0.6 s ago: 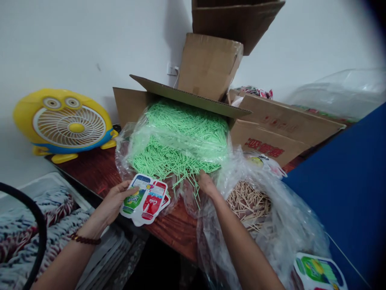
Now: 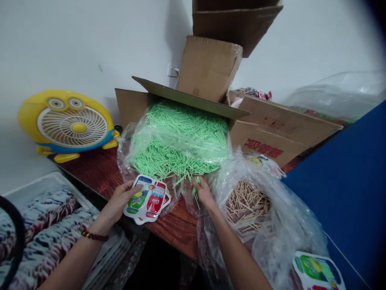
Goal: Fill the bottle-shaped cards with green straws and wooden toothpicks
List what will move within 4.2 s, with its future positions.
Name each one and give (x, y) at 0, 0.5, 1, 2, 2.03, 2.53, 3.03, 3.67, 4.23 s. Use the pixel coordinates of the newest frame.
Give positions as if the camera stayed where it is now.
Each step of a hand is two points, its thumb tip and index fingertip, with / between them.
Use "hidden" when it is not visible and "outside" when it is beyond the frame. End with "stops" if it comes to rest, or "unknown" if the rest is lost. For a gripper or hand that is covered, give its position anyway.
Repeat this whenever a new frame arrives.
bottle-shaped Sprite and Cola card: (145, 199) (147, 207) (145, 204) (186, 246) (187, 246) (192, 244) (197, 262) (202, 262) (199, 260)
small bunch of green straws: (196, 185) (200, 184) (203, 183) (230, 174) (232, 173) (267, 162) (220, 205) (211, 214) hidden
left hand: (146, 189)/(143, 186) (148, 189)/(146, 191) (147, 191)/(144, 191) (181, 222)/(177, 224) (181, 222)/(177, 223) (185, 219)/(182, 222) (189, 227)/(188, 234) (192, 228)/(191, 235) (192, 224)/(193, 225)

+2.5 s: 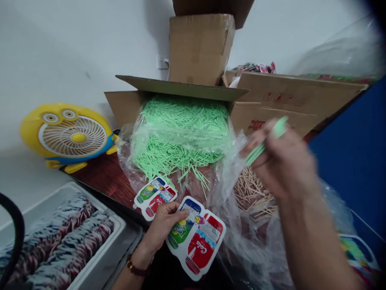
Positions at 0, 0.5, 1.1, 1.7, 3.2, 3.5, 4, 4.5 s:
bottle-shaped Sprite and Cola card: (196, 237) (202, 252) (207, 252) (204, 250) (209, 228) (208, 226) (202, 223) (199, 226)
small bunch of green straws: (267, 141) (222, 195) (214, 204) hidden hidden hidden hidden hidden
left hand: (189, 212)/(188, 215) (194, 219)/(195, 225) (197, 220)/(197, 226) (198, 216)/(199, 216) (202, 219)/(204, 214) (201, 219)/(202, 215) (204, 217)/(203, 211) (205, 220)/(202, 214)
right hand: (257, 143)/(250, 145) (217, 190)/(215, 190) (214, 202)/(214, 202) (211, 220)/(202, 197) (207, 207)/(205, 208) (205, 209)/(203, 208) (209, 209)/(207, 207) (209, 211)/(210, 212)

